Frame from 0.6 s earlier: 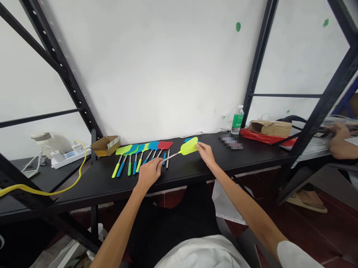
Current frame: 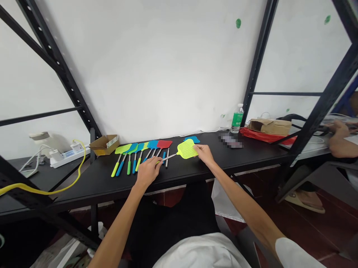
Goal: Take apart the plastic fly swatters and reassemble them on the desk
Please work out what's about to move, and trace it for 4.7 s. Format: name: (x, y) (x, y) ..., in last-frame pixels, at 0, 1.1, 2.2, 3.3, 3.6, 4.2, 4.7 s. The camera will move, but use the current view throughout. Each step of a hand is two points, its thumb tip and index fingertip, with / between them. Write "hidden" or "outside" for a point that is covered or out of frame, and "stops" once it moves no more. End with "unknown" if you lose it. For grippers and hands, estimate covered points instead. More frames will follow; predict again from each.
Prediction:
yellow-green fly swatter: (179, 153) (179, 152) (156, 148) (150, 150) stops
metal swatter rod: (167, 158) (167, 158) (167, 158) (165, 163) (168, 162) (184, 154) (186, 152)
left hand: (162, 162)/(162, 161) (160, 160)/(162, 159) (156, 162)/(156, 164) (163, 164)/(162, 165) (162, 164)/(163, 160) stops
right hand: (194, 145)/(191, 149) (194, 145)/(194, 147) (186, 157)/(184, 155) (169, 160)/(168, 158) (171, 161)/(172, 160) (183, 156)/(182, 155) (184, 154)/(183, 154)

